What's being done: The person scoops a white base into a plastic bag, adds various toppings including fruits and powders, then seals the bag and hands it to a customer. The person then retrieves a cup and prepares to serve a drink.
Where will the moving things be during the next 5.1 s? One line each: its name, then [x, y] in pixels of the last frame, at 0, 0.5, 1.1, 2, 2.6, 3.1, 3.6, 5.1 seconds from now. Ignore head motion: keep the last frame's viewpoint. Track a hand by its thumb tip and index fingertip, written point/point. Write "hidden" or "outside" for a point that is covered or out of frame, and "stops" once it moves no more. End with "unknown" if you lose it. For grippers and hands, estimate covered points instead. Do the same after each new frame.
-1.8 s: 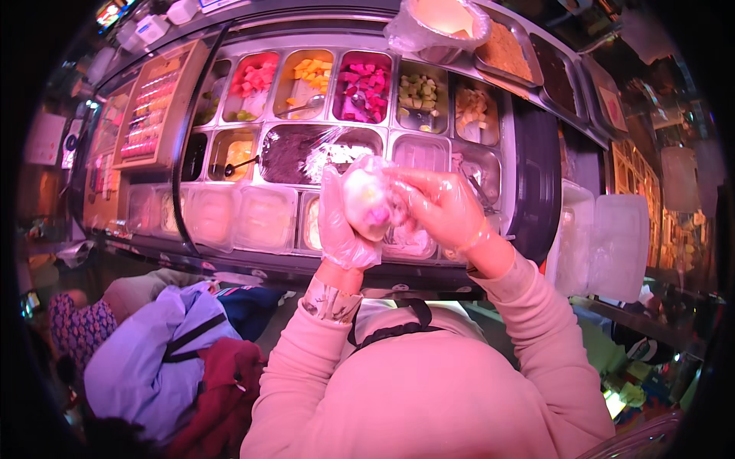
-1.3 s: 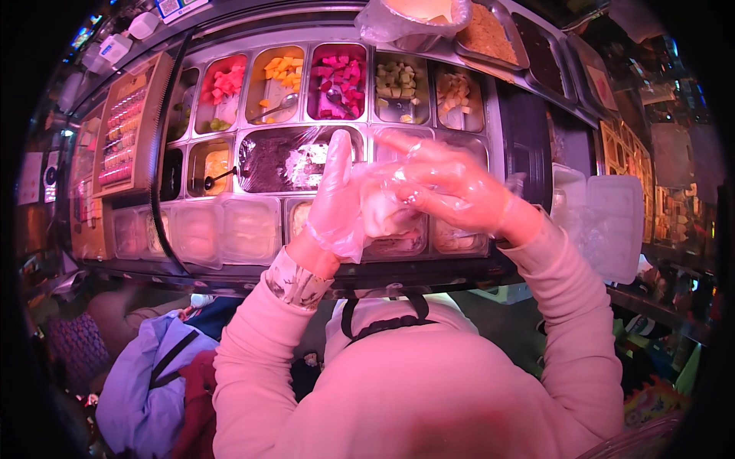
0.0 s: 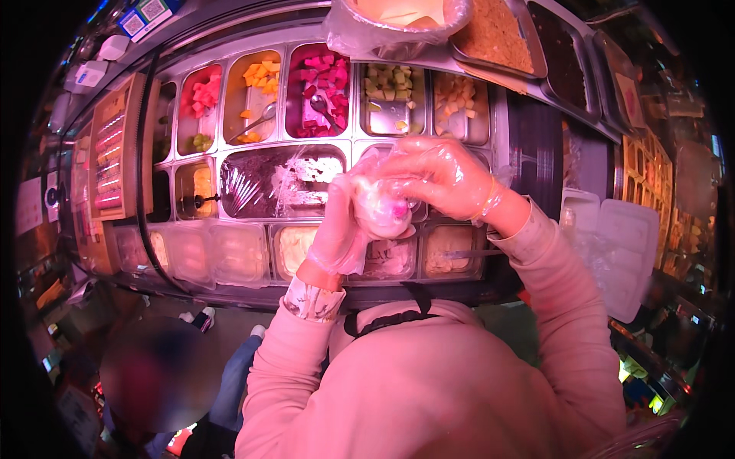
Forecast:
round filled mochi ball: [382, 208] [397, 208] [393, 191] [458, 46] [476, 7] [473, 12] [471, 15] [503, 25]
left hand: [331, 170]/[384, 162] [415, 199]/[418, 184] [333, 177]/[380, 138] [517, 12]/outside [438, 39]/[428, 37] [456, 3]/outside outside [467, 13]/outside
right hand: [396, 188]/[385, 176] [409, 177]/[401, 168] [425, 250]/[419, 226] [517, 36]/[514, 30] [475, 37]/[472, 38] [490, 13]/[487, 17] [489, 13]/[483, 14] outside

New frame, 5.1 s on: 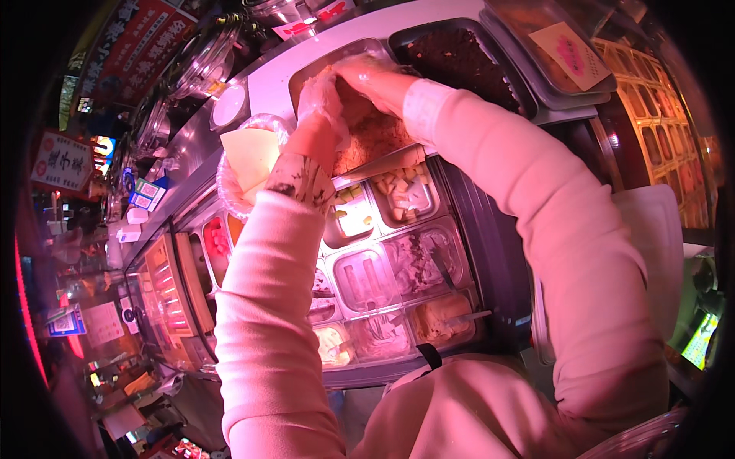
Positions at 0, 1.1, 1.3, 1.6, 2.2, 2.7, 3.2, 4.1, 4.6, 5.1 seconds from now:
round filled mochi ball: [356, 106] [351, 108] [351, 108] [351, 108] [351, 105] [346, 105] [358, 91] [223, 150] [260, 174] [260, 174]
clear plastic bag with paper liner: [248, 163] [248, 163] [248, 163] [248, 163] [248, 163] [248, 163] [248, 163] [248, 163] [270, 166] [279, 150]
left hand: [348, 97]/[334, 79] [339, 94]/[325, 85] [321, 84]/[320, 75] [343, 75]/[344, 79] [299, 90]/[318, 90] [304, 88]/[325, 90] [341, 73]/[343, 79] [194, 132]/[221, 124] [245, 141]/[249, 142] [236, 181]/[242, 187]
right hand: [329, 72]/[326, 77] [326, 60]/[327, 61] [316, 71]/[317, 70] [356, 76]/[360, 78] [350, 70]/[361, 72] [354, 68]/[358, 75] [357, 67]/[358, 72] [228, 98]/[223, 123] [252, 138]/[263, 129] [282, 108]/[292, 102]

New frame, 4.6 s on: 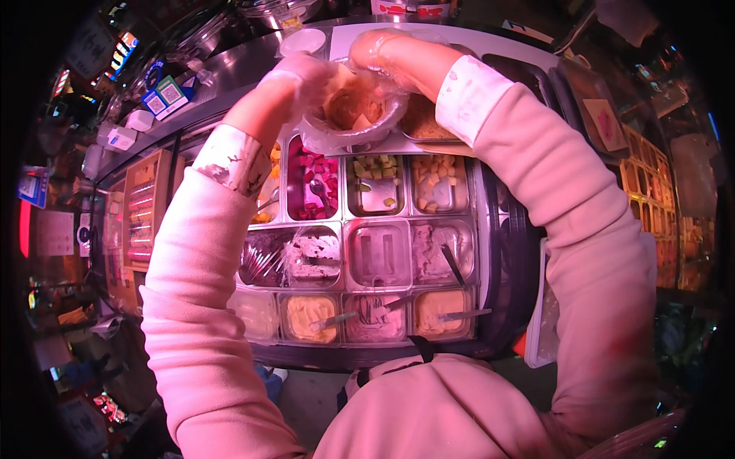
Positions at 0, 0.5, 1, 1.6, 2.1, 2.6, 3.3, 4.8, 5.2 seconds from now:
round filled mochi ball: [355, 106] [355, 106] [355, 106] [361, 104] [366, 103] [339, 90] [357, 96] [213, 184] [183, 332]
clear plastic bag with paper liner: [351, 106] [361, 97] [349, 98] [372, 74] [363, 91] [328, 83] [347, 73] [175, 182] [163, 374]
left hand: [346, 71]/[339, 76] [303, 106]/[302, 116] [291, 51]/[287, 58] [380, 70]/[326, 16] outside outside outside unknown
right hand: [354, 72]/[360, 71] [386, 64]/[395, 63] [384, 57]/[390, 52] [379, 2]/[363, 5] [409, 94]/[406, 86] [359, 43]/[372, 42] [423, 52]/[422, 52] [362, 51]/[362, 42] [207, 229]/[198, 200]

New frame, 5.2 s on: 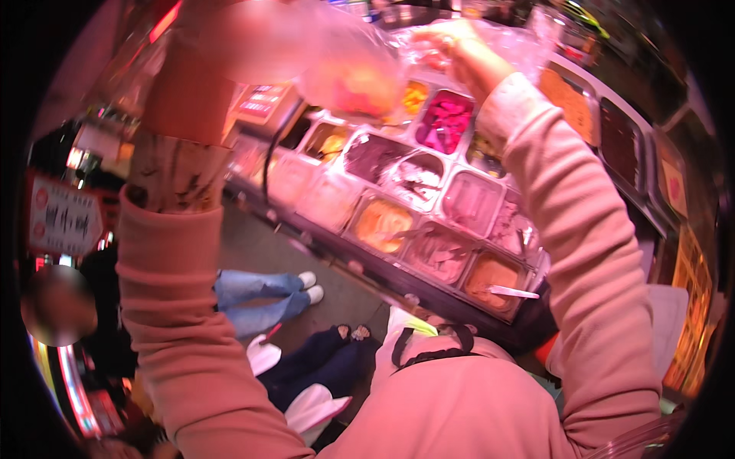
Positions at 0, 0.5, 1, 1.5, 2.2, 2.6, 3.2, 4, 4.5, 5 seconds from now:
round filled mochi ball: [358, 87] [332, 307] hidden hidden hidden hidden hidden hidden hidden hidden
clear plastic bag with paper liner: [350, 69] [320, 295] [243, 314] [238, 310] hidden hidden hidden hidden hidden hidden
white cooler box lid: [668, 327] [668, 327] [668, 327] [668, 327] [668, 327] [648, 351] [625, 327] [602, 321] stops
clear disposable plastic glove: hidden hidden hidden hidden hidden hidden hidden [549, 348] [594, 304] [573, 316]
left hand: outside [251, 262]/[281, 254] [203, 315]/[224, 303] [223, 306]/[220, 297] [518, 413]/[527, 421] [572, 355]/[606, 341] [567, 345]/[581, 339] [566, 291]/[566, 293] [618, 253]/[610, 266] [589, 306]/[589, 300]
right hand: [404, 65]/[400, 53] [278, 251]/[264, 219] [232, 340]/[218, 314] [322, 242]/[255, 248] [588, 364]/[588, 322] [631, 377]/[648, 375] [600, 370]/[623, 357] [589, 330]/[575, 301] [614, 357]/[618, 324] [604, 350]/[595, 315]

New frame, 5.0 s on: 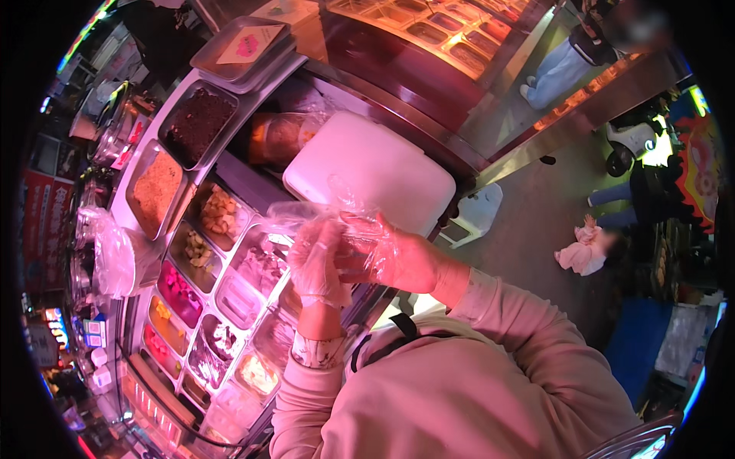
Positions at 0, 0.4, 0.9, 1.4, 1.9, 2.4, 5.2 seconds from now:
clear disposable plastic glove: [345, 233] [326, 244] [328, 227] [286, 143] [275, 132] hidden hidden
left hand: [323, 228]/[319, 224] [313, 228]/[310, 220] [311, 218]/[308, 214] [280, 211]/[265, 212] [336, 343]/[343, 337] [351, 440]/[352, 436] [94, 395]/[95, 392]
right hand: [383, 208]/[339, 214] [387, 225]/[362, 205] [374, 221]/[365, 204] [326, 119]/[325, 116] [285, 83]/[285, 76] [336, 385]/[325, 389] unknown

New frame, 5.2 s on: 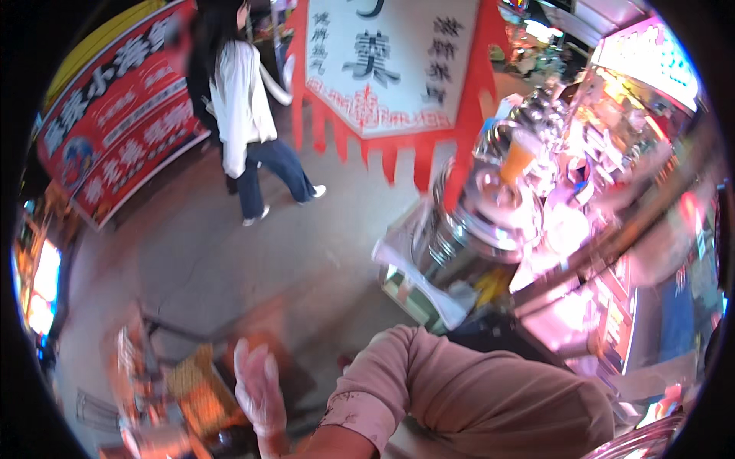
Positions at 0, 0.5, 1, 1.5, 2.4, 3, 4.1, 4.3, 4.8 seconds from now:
left hand: [268, 380]/[268, 375] [247, 207]/[247, 214] [334, 78]/[342, 87] [386, 78]/[383, 84] [456, 60]/[455, 65] [491, 64]/[493, 66] [552, 92]/[551, 95] [554, 97]/[553, 100] [552, 103]/[552, 106]

